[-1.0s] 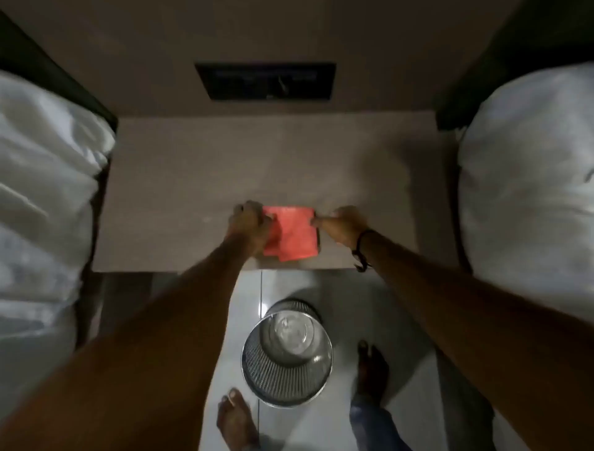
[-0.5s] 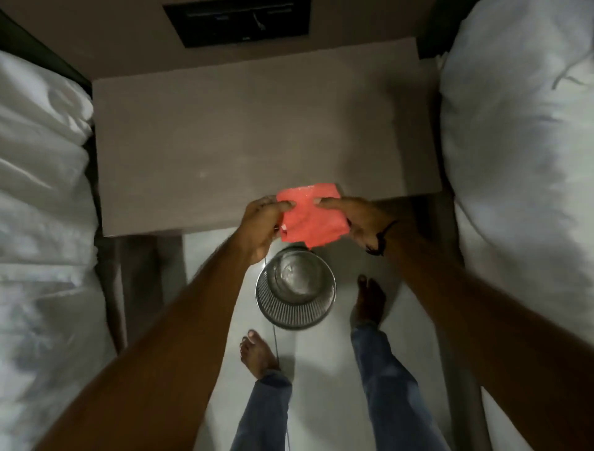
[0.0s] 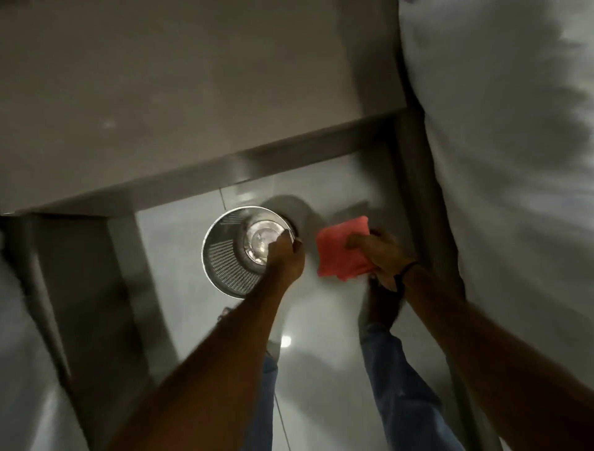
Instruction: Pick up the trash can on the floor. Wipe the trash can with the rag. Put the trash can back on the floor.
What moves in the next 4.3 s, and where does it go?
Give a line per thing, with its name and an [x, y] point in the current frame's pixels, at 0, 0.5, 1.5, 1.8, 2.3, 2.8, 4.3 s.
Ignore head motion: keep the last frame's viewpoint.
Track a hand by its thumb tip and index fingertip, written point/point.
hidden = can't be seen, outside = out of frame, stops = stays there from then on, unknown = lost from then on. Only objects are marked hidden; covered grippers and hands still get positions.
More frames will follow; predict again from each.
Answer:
red folded rag: [343, 248] [331, 248] [253, 271] [252, 297] [252, 284] [254, 276] [289, 254]
perforated metal trash can: [249, 251] [261, 256] [260, 282] [259, 288] [258, 300] [259, 289] [225, 270]
left hand: [295, 242]/[291, 242] [248, 265]/[250, 255] [205, 265]/[240, 260] [200, 261]/[236, 259] [206, 265]/[242, 265] [215, 271]/[251, 278] [262, 252]/[277, 261]
right hand: [346, 244]/[350, 236] [334, 246]/[339, 246] [239, 299]/[246, 264] [244, 332]/[248, 293] [231, 316]/[244, 275] [231, 306]/[246, 265] [300, 244]/[293, 237]

